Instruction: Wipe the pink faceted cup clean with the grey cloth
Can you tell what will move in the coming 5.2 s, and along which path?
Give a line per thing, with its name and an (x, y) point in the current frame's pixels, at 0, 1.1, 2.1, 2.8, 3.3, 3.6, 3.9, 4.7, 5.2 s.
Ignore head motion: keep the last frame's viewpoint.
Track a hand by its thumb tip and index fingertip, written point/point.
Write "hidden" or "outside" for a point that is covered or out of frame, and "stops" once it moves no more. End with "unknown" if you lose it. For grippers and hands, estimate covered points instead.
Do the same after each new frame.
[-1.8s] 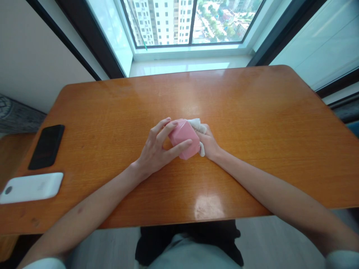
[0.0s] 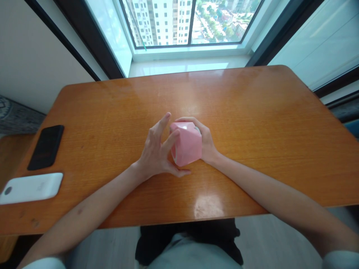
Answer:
pink faceted cup: (187, 143) (179, 147) hidden (172, 138) (170, 137) (170, 139) (174, 145) stops
grey cloth: (198, 131) (191, 163) (188, 149) (198, 117) (190, 119) (178, 118) stops
left hand: (188, 175)/(180, 134) (187, 173)/(175, 125) unknown
right hand: (176, 139)/(178, 125) (178, 142)/(176, 127) (183, 133)/(182, 126) (211, 113)/(215, 111) (206, 112)/(189, 119) (177, 131)/(184, 123) (181, 131)/(178, 128) (182, 131)/(185, 131) (183, 131)/(186, 132)

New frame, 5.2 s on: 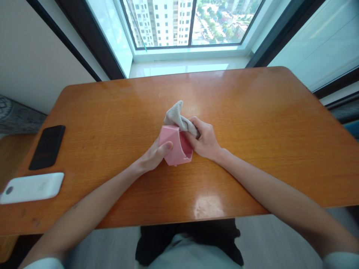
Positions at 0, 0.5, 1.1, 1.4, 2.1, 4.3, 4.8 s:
pink faceted cup: (176, 146) (175, 146) (177, 146) (174, 142) (173, 138) hidden (177, 133)
grey cloth: (179, 118) (180, 119) (181, 120) (181, 119) (190, 114) (174, 131) (200, 115)
left hand: (171, 141)/(179, 137) (171, 138)/(180, 138) (172, 141)/(179, 141) (160, 128)/(181, 140) (158, 121)/(181, 134) unknown
right hand: (183, 132)/(186, 132) (182, 130)/(189, 133) (179, 129)/(194, 135) (184, 130)/(182, 129) (198, 113)/(196, 119) (178, 155)/(166, 139) (202, 123)/(198, 112)

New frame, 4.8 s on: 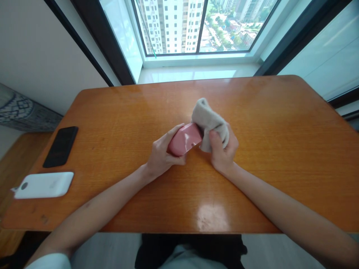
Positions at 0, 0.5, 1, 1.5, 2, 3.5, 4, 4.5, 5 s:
pink faceted cup: (185, 140) (176, 147) (176, 141) (181, 138) (180, 140) (185, 139) (186, 138) (182, 146) (186, 139)
grey cloth: (209, 123) (182, 133) (187, 133) (192, 130) (191, 133) (197, 127) (200, 125) (190, 130) (198, 127)
left hand: (185, 154)/(182, 128) (185, 151)/(180, 136) (181, 142)/(180, 130) (180, 140)/(180, 127) (186, 147)/(182, 128) (193, 153)/(186, 127) stops
right hand: (211, 132)/(207, 120) (200, 162)/(182, 137) (185, 152)/(191, 128) (190, 136)/(188, 118) (189, 142)/(187, 120) (202, 140)/(190, 118) (199, 141)/(188, 120) (197, 146)/(185, 128) (202, 138)/(188, 124)

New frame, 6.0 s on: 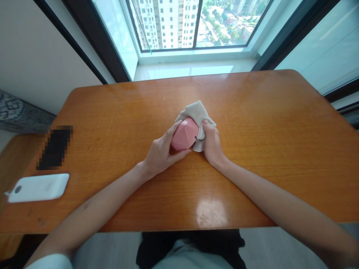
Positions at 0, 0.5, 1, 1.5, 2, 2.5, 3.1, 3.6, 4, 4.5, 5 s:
pink faceted cup: (185, 134) (180, 144) (178, 143) (181, 138) (181, 133) (178, 135) (175, 141) (180, 134) (186, 136) stops
grey cloth: (197, 117) (188, 129) (186, 129) (193, 126) (197, 119) (189, 125) (183, 125) (191, 124) (197, 123) (198, 120) (199, 120)
left hand: (190, 152)/(182, 122) (190, 159)/(185, 126) (188, 151)/(184, 129) (187, 149)/(183, 128) (187, 146)/(182, 124) (186, 144)/(181, 127) (185, 145)/(181, 133) (186, 144)/(181, 125) (189, 152)/(187, 122) (189, 150)/(186, 131) (189, 149)/(185, 132)
right hand: (205, 120)/(195, 134) (192, 148)/(180, 127) (194, 145)/(181, 128) (197, 137)/(183, 122) (199, 132)/(188, 115) (193, 138)/(181, 122) (190, 144)/(176, 129) unknown

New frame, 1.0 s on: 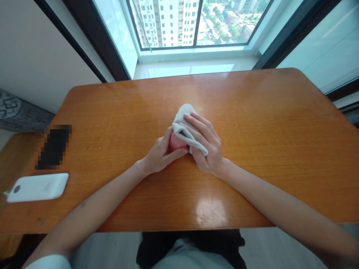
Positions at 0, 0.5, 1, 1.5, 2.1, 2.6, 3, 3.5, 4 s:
pink faceted cup: (178, 142) (181, 137) (182, 133) (179, 134) (175, 140) (180, 133) (186, 135) stops
grey cloth: (187, 128) (194, 125) (198, 118) (190, 124) (184, 124) (192, 123) (198, 122) (199, 119) (200, 119)
left hand: (188, 151)/(184, 128) (188, 149)/(183, 127) (187, 146)/(183, 123) (187, 143)/(182, 126) (185, 144)/(181, 133) (186, 143)/(181, 124) (189, 151)/(188, 122) (190, 149)/(187, 130) (190, 149)/(186, 131)
right hand: (195, 145)/(182, 127) (198, 137)/(184, 121) (200, 131)/(189, 114) (194, 138)/(181, 122) (191, 144)/(177, 128) unknown

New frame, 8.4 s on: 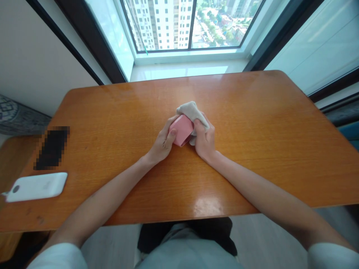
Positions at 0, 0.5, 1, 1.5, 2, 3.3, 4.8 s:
pink faceted cup: (182, 130) (180, 140) (180, 139) (180, 138) (181, 135) hidden (186, 129)
grey cloth: (193, 114) (183, 122) (186, 122) (183, 119) (188, 118) (187, 120) (199, 114)
left hand: (177, 129)/(183, 117) (178, 132)/(184, 125) (177, 131)/(180, 134) (178, 130)/(181, 133) (179, 131)/(181, 131) (179, 131)/(181, 133) (179, 136)/(184, 118)
right hand: (197, 120)/(187, 118) (185, 136)/(176, 123) (183, 139)/(173, 127) (185, 134)/(177, 123) (188, 129)/(181, 121) (183, 136)/(176, 125) (203, 117)/(194, 122)

